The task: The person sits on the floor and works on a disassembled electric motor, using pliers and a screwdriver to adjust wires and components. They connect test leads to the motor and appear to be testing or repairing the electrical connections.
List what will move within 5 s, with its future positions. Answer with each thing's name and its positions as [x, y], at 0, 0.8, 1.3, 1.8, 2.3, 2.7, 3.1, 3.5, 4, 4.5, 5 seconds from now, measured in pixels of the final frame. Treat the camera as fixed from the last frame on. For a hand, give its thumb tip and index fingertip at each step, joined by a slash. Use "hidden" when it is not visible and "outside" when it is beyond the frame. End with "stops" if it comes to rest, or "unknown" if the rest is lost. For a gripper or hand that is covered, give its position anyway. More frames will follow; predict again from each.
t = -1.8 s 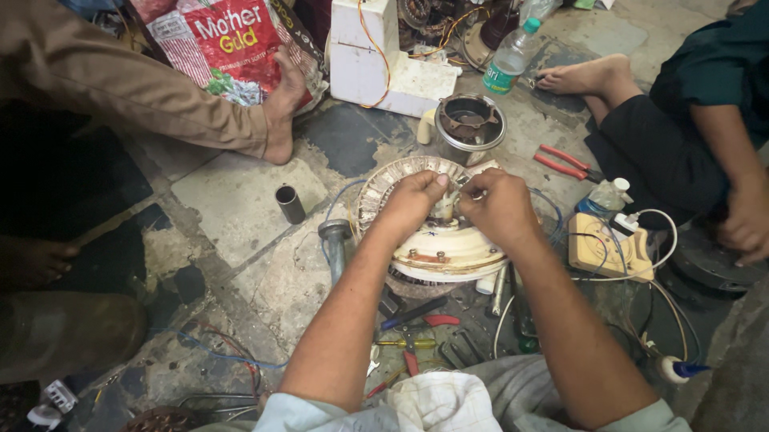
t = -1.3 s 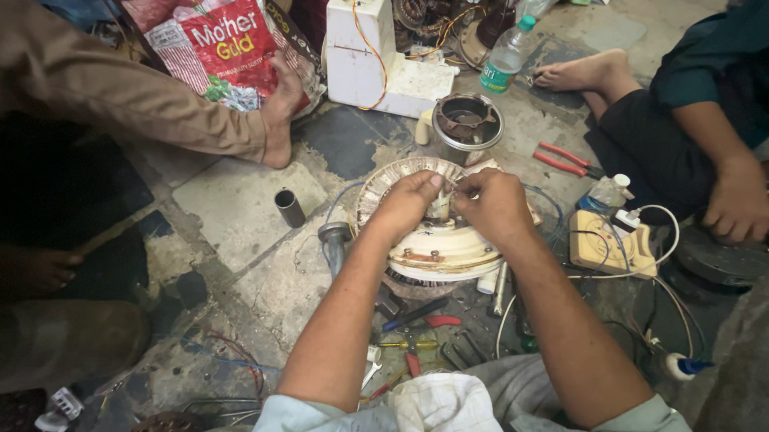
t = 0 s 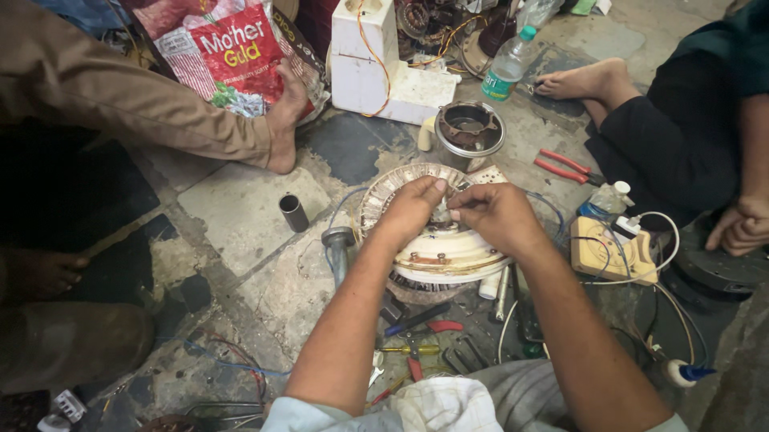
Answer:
cream round ceiling fan motor: [447, 248] [446, 247] [449, 253] [448, 252] [447, 253] [446, 255] [442, 256] [456, 248] [452, 268] [435, 243] [445, 243]
left hand: [443, 184]/[449, 191] [447, 184]/[449, 188] [449, 190]/[452, 196] [447, 188]/[450, 195] [448, 189]/[451, 196] [446, 189]/[449, 196] [444, 188]/[448, 196] [441, 190]/[439, 193] [449, 238]/[453, 232] [409, 212]/[409, 194] [446, 243]/[408, 195]
right hand: [454, 216]/[452, 207] [456, 216]/[459, 208] [457, 210]/[464, 211] [456, 214]/[466, 209] [455, 218]/[463, 215] [456, 214]/[464, 214] [453, 210]/[459, 208] [622, 168]/[621, 168] [493, 290]/[496, 272] [520, 273]/[518, 266] [383, 367]/[380, 359]

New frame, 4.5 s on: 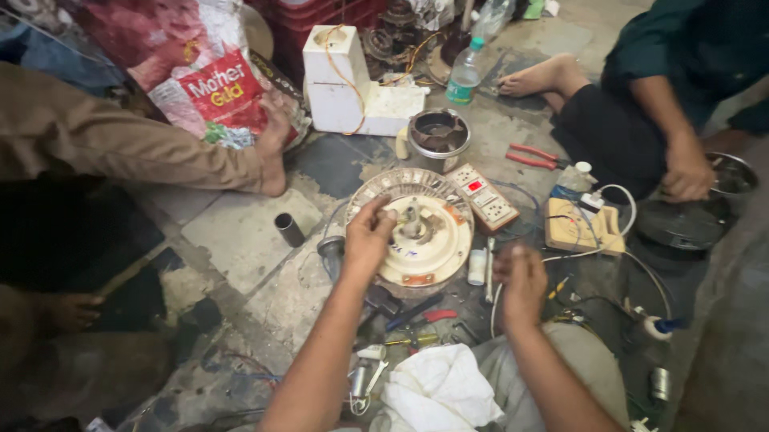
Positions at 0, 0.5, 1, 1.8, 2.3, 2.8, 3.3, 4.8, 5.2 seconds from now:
yellow-handled screwdriver: [411, 341] hidden hidden hidden hidden hidden [455, 222] [477, 232] [461, 236]
white cloth rag: [437, 389] [437, 389] [437, 389] [437, 389] outside [416, 412] [408, 393] stops
left hand: [394, 216]/[392, 200] [430, 238]/[389, 199] [427, 232]/[406, 210] [437, 234]/[402, 197] outside/[434, 420] [419, 348]/[406, 324] [420, 236]/[399, 196] [414, 240]/[417, 229] [420, 254]/[411, 216]
right hand: [504, 259]/[502, 252] [390, 364]/[386, 357] [388, 374]/[381, 363] [422, 347]/[416, 331] [403, 341]/[401, 334] [415, 310]/[411, 291] [459, 237]/[455, 227] [468, 237]/[470, 224] [449, 253]/[457, 236]

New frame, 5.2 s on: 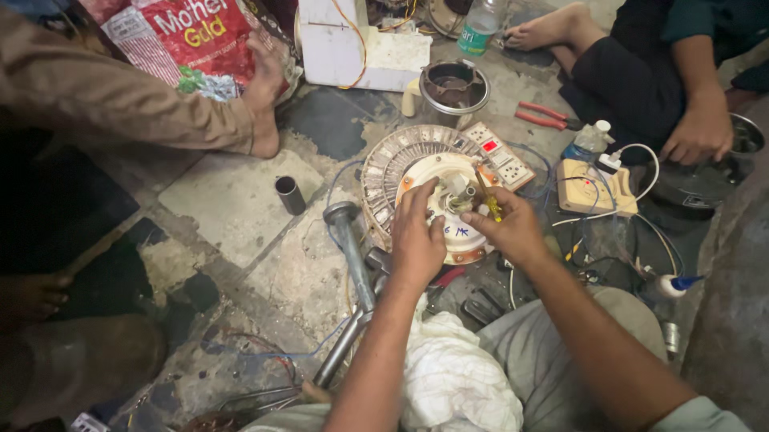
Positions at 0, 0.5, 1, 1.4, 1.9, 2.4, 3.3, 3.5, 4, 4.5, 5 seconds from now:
yellow-handled screwdriver: [488, 198] [480, 200] [451, 188] [481, 211] [480, 208] [476, 209] [468, 198] [471, 199] [474, 195] stops
left hand: [442, 219]/[435, 176] [462, 194]/[467, 180] [436, 185]/[437, 170] [437, 174]/[440, 160] stops
right hand: [465, 217]/[471, 199] [460, 215]/[463, 202] [436, 204]/[444, 189] [477, 215]/[476, 198] [473, 216]/[473, 199] [473, 217]/[471, 200] [473, 203]/[472, 198] [474, 199]/[473, 200] [468, 200]/[469, 198] [472, 191]/[470, 188] [475, 192]/[468, 190]

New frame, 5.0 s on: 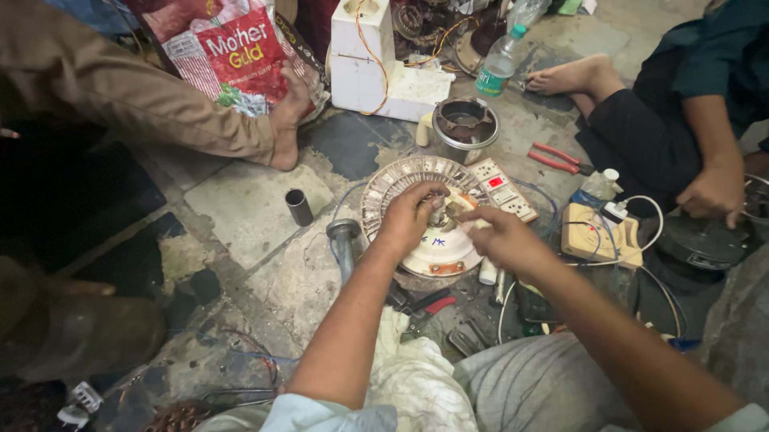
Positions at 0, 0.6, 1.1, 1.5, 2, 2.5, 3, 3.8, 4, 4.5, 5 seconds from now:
yellow-handled screwdriver: [473, 223] [517, 277] hidden hidden hidden hidden hidden hidden hidden hidden hidden
white cloth rag: [415, 379] [415, 379] [437, 416] outside outside outside outside stops
silver cylindrical capacitor with wires: hidden hidden hidden hidden hidden hidden hidden [368, 361] [376, 357] [410, 312] [414, 312]
left hand: [439, 203]/[444, 191] [439, 202]/[440, 189] [436, 201]/[435, 174] [455, 379]/[441, 344] [483, 428]/[476, 396] outside [305, 366]/[307, 355] outside outside [164, 390]/[150, 375] [414, 312]/[424, 319]
right hand: [473, 224]/[468, 222] [510, 244]/[503, 229] [431, 345]/[437, 328] [447, 327]/[440, 339] [468, 354]/[480, 337] [484, 425]/[480, 399] [542, 372]/[546, 359] [416, 348]/[414, 322] [382, 367]/[389, 360] [427, 332]/[421, 328] [405, 388]/[406, 373]

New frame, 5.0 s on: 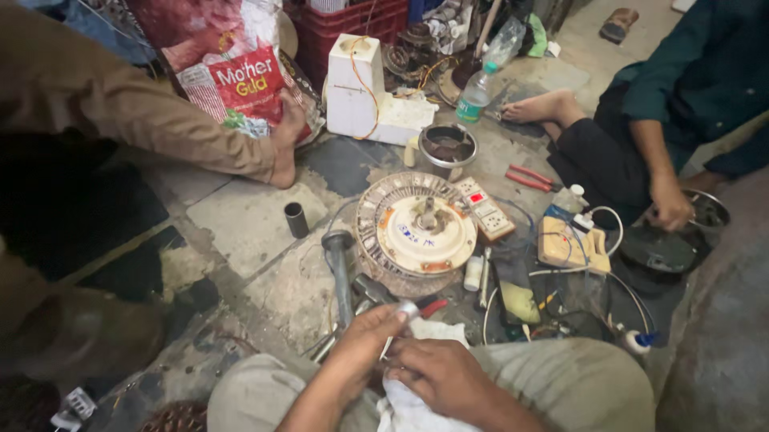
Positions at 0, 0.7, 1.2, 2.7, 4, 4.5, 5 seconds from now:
silver cylindrical capacitor with wires: [404, 311] [418, 213] [422, 214] [422, 206] [423, 207] [418, 205] [417, 203]
left hand: [404, 313]/[413, 321] [413, 229]/[410, 208] [422, 230]/[419, 209] [417, 236]/[418, 224] [419, 247]/[429, 242] [415, 245]/[431, 239] [414, 242]/[432, 235]
right hand: [397, 383]/[397, 368] [438, 234]/[453, 212] [443, 237]/[453, 210] [445, 226]/[448, 228] [445, 246]/[446, 243] [444, 252]/[446, 236] [445, 252]/[450, 252]

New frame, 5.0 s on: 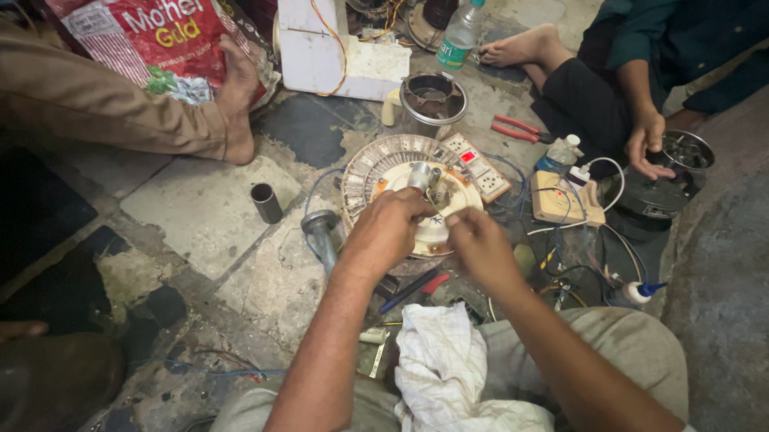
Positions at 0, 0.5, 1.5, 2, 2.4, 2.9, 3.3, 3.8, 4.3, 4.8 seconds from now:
left hand: [414, 220]/[434, 209] [418, 217]/[437, 209] [412, 202]/[421, 188] [414, 208]/[421, 195] [413, 218]/[416, 210] [412, 214]/[416, 199] [403, 198]/[397, 190] [412, 191]/[408, 184] [432, 207]/[426, 192] [423, 208]/[423, 198]
right hand: [446, 225]/[449, 223] [454, 222]/[454, 216] [428, 232]/[433, 223] [438, 215]/[443, 213] [435, 211]/[441, 207] [430, 204]/[431, 217] [429, 219]/[438, 220] [426, 208]/[446, 199] [441, 206]/[441, 203] [443, 206]/[447, 202]

